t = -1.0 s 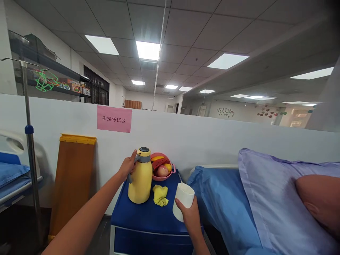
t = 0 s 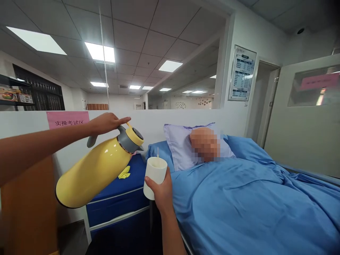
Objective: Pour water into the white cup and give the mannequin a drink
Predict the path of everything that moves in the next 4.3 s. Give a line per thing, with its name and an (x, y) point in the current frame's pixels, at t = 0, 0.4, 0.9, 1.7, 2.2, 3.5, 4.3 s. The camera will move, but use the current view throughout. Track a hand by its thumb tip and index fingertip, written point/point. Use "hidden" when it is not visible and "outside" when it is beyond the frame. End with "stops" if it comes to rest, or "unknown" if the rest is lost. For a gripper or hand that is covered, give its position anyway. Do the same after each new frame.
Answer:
yellow thermos jug: (98, 170) (92, 166) (91, 165) (88, 163) (92, 166) (102, 163) (101, 163)
white cup with straw: (155, 178) (144, 182) (136, 186) (130, 196) (132, 198) (132, 198) (148, 196)
left hand: (129, 119)/(122, 125) (140, 120)/(127, 127) unknown
right hand: (146, 177)/(155, 165) (136, 179)/(144, 167) (125, 185)/(136, 171) (119, 195)/(132, 179) (121, 197)/(134, 180) (121, 196)/(134, 179) (143, 188)/(149, 184)

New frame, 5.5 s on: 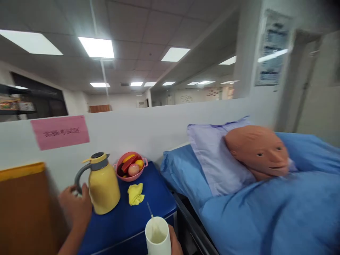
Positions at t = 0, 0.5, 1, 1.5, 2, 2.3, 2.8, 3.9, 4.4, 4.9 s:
white cup with straw: hidden outside (325, 199) (333, 205) (334, 207) (330, 202) (331, 206) stops
yellow cloth: (135, 194) (160, 195) (197, 196) (257, 187) (256, 192) (257, 194) stops

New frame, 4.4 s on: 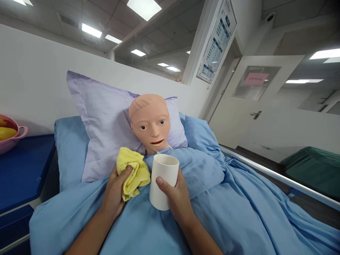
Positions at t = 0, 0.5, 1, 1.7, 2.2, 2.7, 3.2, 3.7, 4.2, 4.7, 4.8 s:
white cup with straw: (164, 182) (165, 182) (163, 183) (163, 182) (162, 183) (167, 184) (178, 180) stops
yellow cloth: (133, 172) (133, 172) (133, 173) (133, 174) (133, 174) (133, 171) (171, 148) (161, 161) (165, 154) (171, 147) (168, 152)
left hand: (133, 165)/(131, 159) (133, 164)/(130, 158) (133, 165)/(130, 160) (133, 165)/(129, 160) (133, 166)/(130, 160) (133, 164)/(129, 157) (168, 151)/(182, 142) (160, 164)/(172, 156) (164, 157)/(174, 151) (171, 152)/(179, 148) (169, 153)/(176, 148)
right hand: (156, 176)/(161, 165) (160, 173)/(163, 165) (158, 175)/(159, 165) (157, 174)/(158, 163) (156, 177)/(157, 163) (161, 178)/(166, 167) (179, 167)/(180, 161) (175, 169)/(176, 161) (178, 168)/(178, 161) stops

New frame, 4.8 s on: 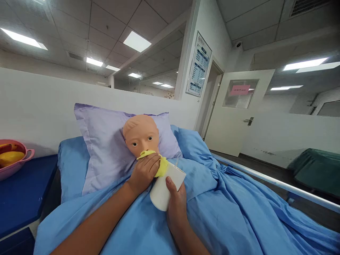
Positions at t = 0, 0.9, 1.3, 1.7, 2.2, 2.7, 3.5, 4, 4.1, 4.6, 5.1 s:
white cup with straw: (167, 186) (158, 190) (157, 192) (156, 193) (157, 191) (155, 193) (155, 193) (156, 192) (157, 191) (158, 191) (163, 189)
yellow cloth: (157, 162) (130, 180) (127, 184) (126, 186) (127, 185) (126, 185) (126, 185) (126, 185) (127, 185) (132, 188) (133, 180)
left hand: (158, 163)/(164, 159) (127, 188)/(132, 173) (126, 193)/(127, 179) (126, 192)/(127, 179) (126, 192)/(127, 179) (126, 191)/(127, 178) (126, 192)/(127, 179) (126, 191)/(127, 179) (129, 193)/(128, 178) (134, 193)/(130, 175) (132, 180)/(135, 169)
right hand: (167, 175)/(169, 171) (151, 184)/(157, 176) (147, 187)/(154, 177) (148, 186)/(155, 177) (150, 183)/(152, 175) (148, 187)/(151, 177) (147, 187)/(150, 177) (148, 185)/(151, 176) (149, 184)/(153, 176) (151, 183)/(154, 175) (157, 182)/(161, 172)

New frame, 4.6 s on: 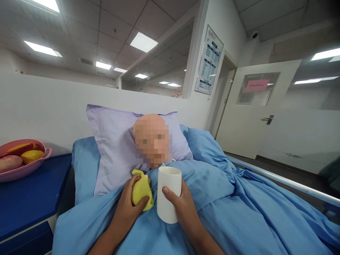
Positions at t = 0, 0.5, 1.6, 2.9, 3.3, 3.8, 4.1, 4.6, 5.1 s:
white cup with straw: (169, 194) (175, 192) (183, 186) (181, 187) (181, 189) (147, 183) (133, 180) (41, 179) (40, 174)
yellow cloth: (142, 190) (142, 182) (167, 155) (166, 158) (161, 168) (12, 205) outside outside outside
left hand: (144, 195)/(139, 176) (142, 182)/(144, 170) (162, 170)/(174, 165) (165, 170)/(176, 164) (165, 178)/(170, 172) outside/(15, 199) outside outside/(2, 196) outside/(8, 190)
right hand: (162, 185)/(164, 177) (168, 185)/(172, 174) (181, 176)/(183, 170) (178, 177)/(181, 169) (178, 178)/(180, 172) unknown

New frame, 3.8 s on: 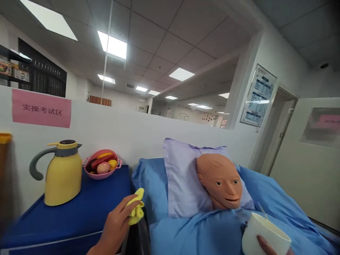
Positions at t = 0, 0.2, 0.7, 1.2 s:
white cup with straw: (229, 225) (212, 217) (126, 185) (122, 180)
yellow cloth: (137, 207) (93, 203) (96, 197) (99, 192)
left hand: (125, 214)/(140, 203) (89, 206)/(101, 199) (91, 198)/(100, 190) (94, 193)/(102, 186)

